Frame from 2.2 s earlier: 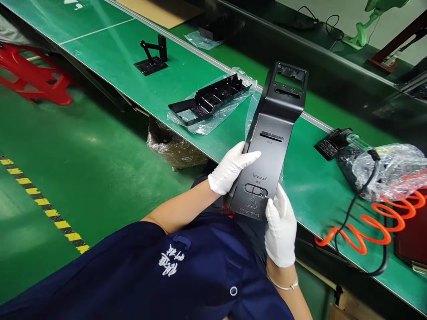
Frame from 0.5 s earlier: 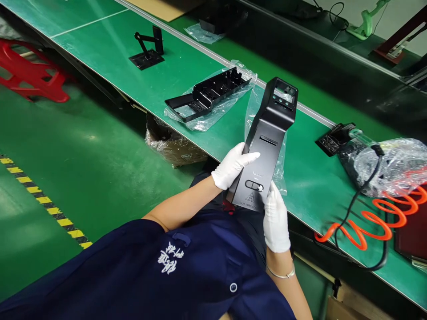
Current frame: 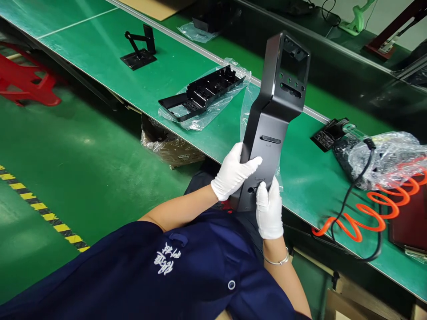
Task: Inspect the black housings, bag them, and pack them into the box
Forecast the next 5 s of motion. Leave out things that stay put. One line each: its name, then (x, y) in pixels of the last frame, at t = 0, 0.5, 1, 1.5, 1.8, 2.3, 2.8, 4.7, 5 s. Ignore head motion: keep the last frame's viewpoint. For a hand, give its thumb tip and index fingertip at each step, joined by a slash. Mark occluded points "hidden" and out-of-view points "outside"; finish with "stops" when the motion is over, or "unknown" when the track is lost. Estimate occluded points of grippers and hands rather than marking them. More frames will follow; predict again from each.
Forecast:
black plastic housing: (270, 129) (258, 113) (246, 108) (252, 130) (257, 140) (252, 141) (252, 141) (254, 155) (256, 149)
left hand: (262, 157)/(253, 154) (253, 147)/(244, 144) (246, 144)/(236, 143) (242, 143)/(239, 144) (250, 153)/(244, 153) (248, 154)/(242, 152) (248, 155)/(241, 153) (248, 162)/(244, 160) (245, 161)/(242, 159)
right hand: (260, 182)/(265, 168) (258, 195)/(258, 183) (246, 197)/(248, 181) (262, 209)/(271, 185) (233, 218)/(237, 201) (232, 213)/(238, 202) (231, 213)/(237, 203) unknown

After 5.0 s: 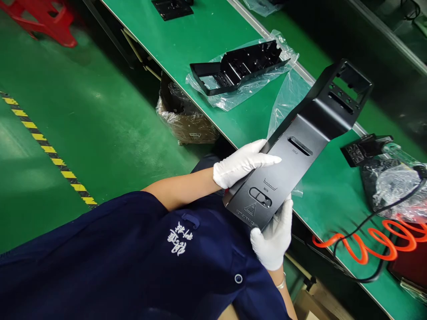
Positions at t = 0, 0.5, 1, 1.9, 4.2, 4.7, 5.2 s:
black plastic housing: (298, 148) (299, 142) (295, 145) (299, 143) (359, 204) (341, 197) (322, 192)
right hand: (246, 227)/(287, 199) (255, 224)/(289, 200) (260, 228)/(288, 202) (261, 226)/(288, 203) unknown

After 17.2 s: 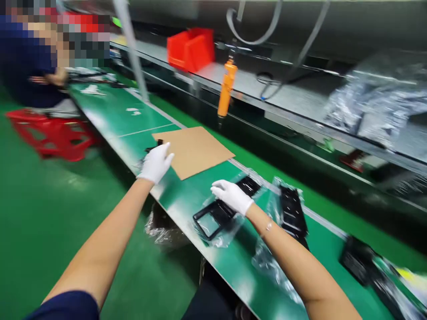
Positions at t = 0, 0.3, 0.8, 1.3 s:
black plastic housing: (292, 218) (292, 218) (297, 231) (315, 295)
left hand: (174, 157)/(172, 148) (207, 225)/(211, 213) (287, 288)/(284, 273) outside/(359, 304)
right hand: (222, 196)/(222, 191) (319, 263)/(317, 259) (308, 276)/(306, 286) outside

